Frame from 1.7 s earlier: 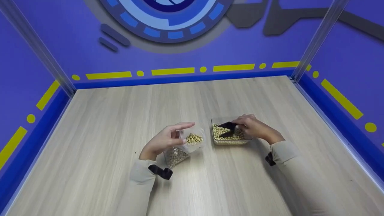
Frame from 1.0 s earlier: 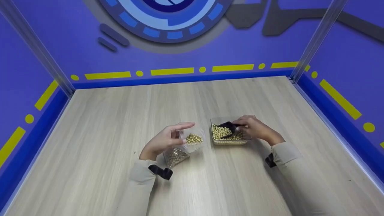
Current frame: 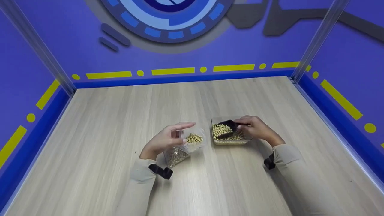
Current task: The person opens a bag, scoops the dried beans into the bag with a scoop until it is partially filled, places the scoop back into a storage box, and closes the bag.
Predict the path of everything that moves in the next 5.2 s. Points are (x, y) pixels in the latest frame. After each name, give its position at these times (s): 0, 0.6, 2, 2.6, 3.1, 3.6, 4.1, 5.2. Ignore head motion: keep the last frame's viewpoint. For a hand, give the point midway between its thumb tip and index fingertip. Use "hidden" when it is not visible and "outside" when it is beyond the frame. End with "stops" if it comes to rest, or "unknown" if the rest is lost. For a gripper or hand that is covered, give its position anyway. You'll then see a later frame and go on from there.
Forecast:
black plastic scoop: (227, 128) (227, 127) (228, 126) (228, 124) (226, 122) (223, 123) (216, 125) (209, 128)
right hand: (237, 127) (238, 125) (240, 125) (241, 123) (238, 120) (234, 121) (228, 123) (221, 125)

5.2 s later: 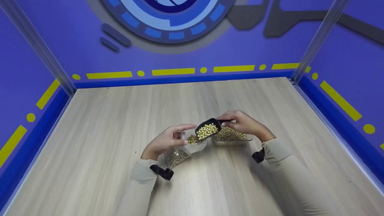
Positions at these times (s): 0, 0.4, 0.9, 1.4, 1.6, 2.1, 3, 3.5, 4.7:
black plastic scoop: (209, 128) (209, 128) (209, 128) (208, 128) (208, 128) (208, 128) (215, 122) (229, 120) (245, 124)
right hand: (221, 125) (220, 125) (220, 124) (219, 124) (219, 124) (219, 124) (226, 119) (239, 116) (252, 122)

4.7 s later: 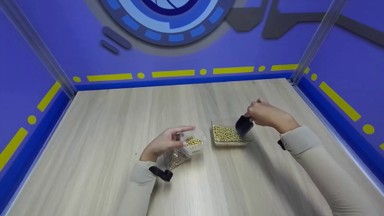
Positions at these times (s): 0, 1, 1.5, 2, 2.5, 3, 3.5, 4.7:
black plastic scoop: (244, 125) (242, 129) (240, 131) (236, 130) (234, 130) (231, 131) (229, 132) (228, 132)
right hand: (252, 123) (250, 127) (248, 127) (245, 127) (244, 128) (240, 131) stops

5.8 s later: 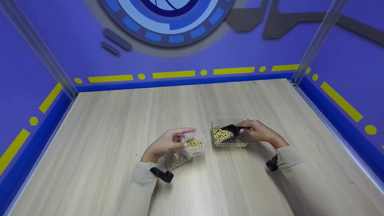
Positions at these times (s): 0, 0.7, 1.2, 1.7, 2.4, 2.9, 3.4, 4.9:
black plastic scoop: (229, 131) (229, 131) (229, 131) (230, 129) (228, 125) (223, 126) (215, 129) (208, 127)
right hand: (239, 131) (240, 130) (240, 130) (241, 128) (240, 125) (234, 124) (227, 127) (220, 124)

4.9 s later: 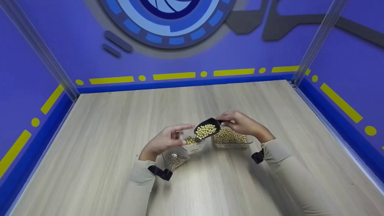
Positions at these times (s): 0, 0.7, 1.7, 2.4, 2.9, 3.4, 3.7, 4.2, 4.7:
black plastic scoop: (208, 128) (208, 124) (209, 121) (208, 121) (209, 121) (217, 121) (221, 123) (226, 128) (227, 132)
right hand: (220, 125) (221, 119) (220, 117) (220, 116) (222, 117) (229, 118) (233, 120) (238, 126) (239, 129)

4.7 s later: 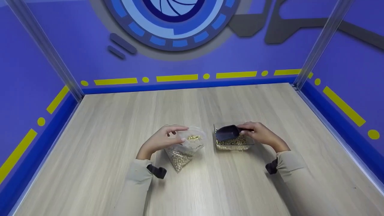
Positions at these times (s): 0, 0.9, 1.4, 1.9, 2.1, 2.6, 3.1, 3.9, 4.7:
clear plastic zip bag: (185, 148) (185, 149) (186, 149) (186, 149) (185, 149) (185, 148) (188, 146) (197, 141) (197, 142)
left hand: (189, 137) (187, 134) (188, 132) (187, 132) (186, 133) (183, 133) (184, 130) stops
right hand: (240, 131) (239, 130) (233, 128) (215, 137) (209, 142) (207, 142) (209, 136) (215, 126) (218, 128)

